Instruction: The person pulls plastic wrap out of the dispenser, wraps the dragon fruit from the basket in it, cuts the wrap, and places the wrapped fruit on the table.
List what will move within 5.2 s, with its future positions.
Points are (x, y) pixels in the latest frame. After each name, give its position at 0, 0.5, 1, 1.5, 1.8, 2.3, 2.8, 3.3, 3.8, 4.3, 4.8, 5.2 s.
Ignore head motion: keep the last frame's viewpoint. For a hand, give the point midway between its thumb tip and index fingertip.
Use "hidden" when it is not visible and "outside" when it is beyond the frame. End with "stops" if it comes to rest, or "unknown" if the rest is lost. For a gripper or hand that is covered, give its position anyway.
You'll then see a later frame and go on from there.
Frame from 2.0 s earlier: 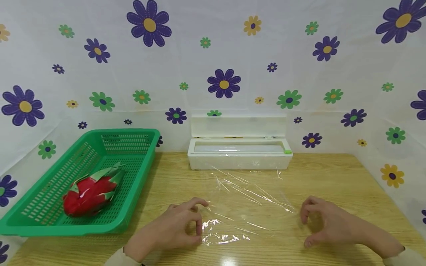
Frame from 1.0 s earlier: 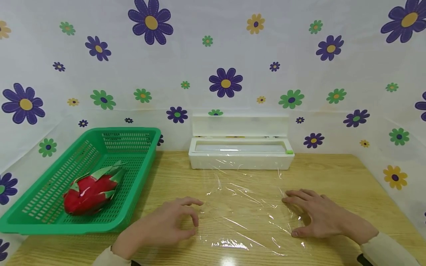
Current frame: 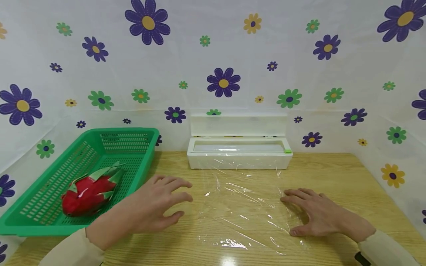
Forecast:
red dragon fruit with green tips: (89, 194) (89, 194) (89, 194) (89, 194) (89, 194) (89, 194) (89, 194) (89, 194) (89, 194) (89, 194) (92, 192) (93, 185)
left hand: (183, 203) (177, 195) (170, 185) (157, 177) (154, 172) (143, 168) (133, 164) (125, 164) (122, 175) (114, 182) (108, 183) (109, 180)

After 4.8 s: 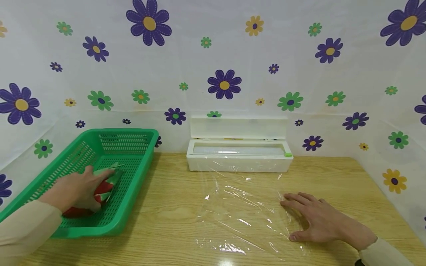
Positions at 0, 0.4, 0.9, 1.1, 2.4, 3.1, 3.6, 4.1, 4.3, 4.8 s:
red dragon fruit with green tips: (89, 194) (90, 188) (96, 170) (100, 167) (106, 162) (108, 160) (106, 160) (110, 161) (112, 162) (124, 157)
left hand: (107, 184) (108, 181) (111, 169) (115, 168) (122, 165) (123, 162) (124, 161) (128, 159) (131, 160) (137, 157)

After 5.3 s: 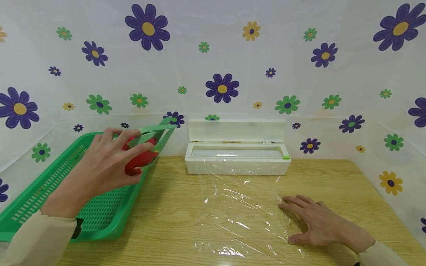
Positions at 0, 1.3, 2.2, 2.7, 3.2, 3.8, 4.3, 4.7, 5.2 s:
red dragon fruit with green tips: (138, 154) (156, 155) (168, 156) (173, 157) (182, 155) (191, 156) (198, 158) (203, 161) (207, 165)
left hand: (143, 158) (160, 159) (169, 162) (175, 162) (183, 162) (191, 164) (196, 167) (200, 169) (205, 173)

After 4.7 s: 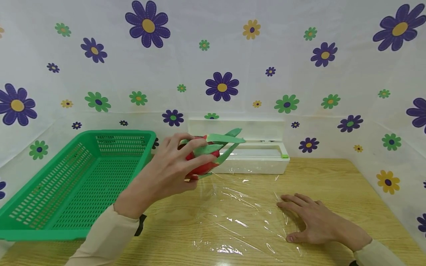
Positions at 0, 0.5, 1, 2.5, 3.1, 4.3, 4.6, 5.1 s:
red dragon fruit with green tips: (202, 159) (207, 163) (213, 170) (233, 178) (236, 181) stops
left hand: (200, 168) (205, 172) (211, 177) (230, 183) (232, 187) (208, 198) (195, 239) (191, 228)

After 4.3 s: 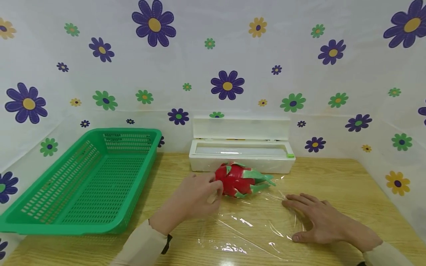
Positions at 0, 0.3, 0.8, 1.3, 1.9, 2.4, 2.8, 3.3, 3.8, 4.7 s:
clear plastic wrap sheet: (248, 212) (248, 212) (250, 211) (251, 203) (250, 198) (247, 198) (247, 197) (248, 190) (249, 189) (247, 182)
left hand: (213, 196) (200, 237) (195, 226) (199, 197) (202, 185) (199, 183) (196, 180) (196, 185) (191, 190) (191, 159)
right hand: (274, 213) (275, 212) (277, 209) (279, 205) (281, 227) (264, 240) (267, 233) (297, 199) (300, 197) (290, 168)

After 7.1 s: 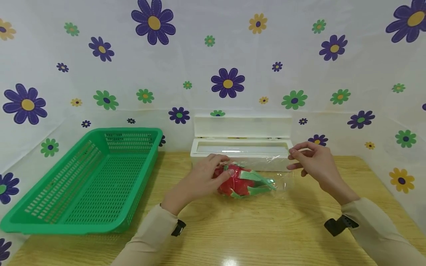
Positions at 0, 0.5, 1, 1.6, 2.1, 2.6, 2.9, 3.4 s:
left hand: (223, 164) (221, 165) (220, 165) (220, 163) (220, 163) (219, 161) (220, 158) (228, 148)
right hand: (279, 150) (268, 155) (260, 174) (268, 169) (252, 173) (274, 165) (282, 153) (276, 152)

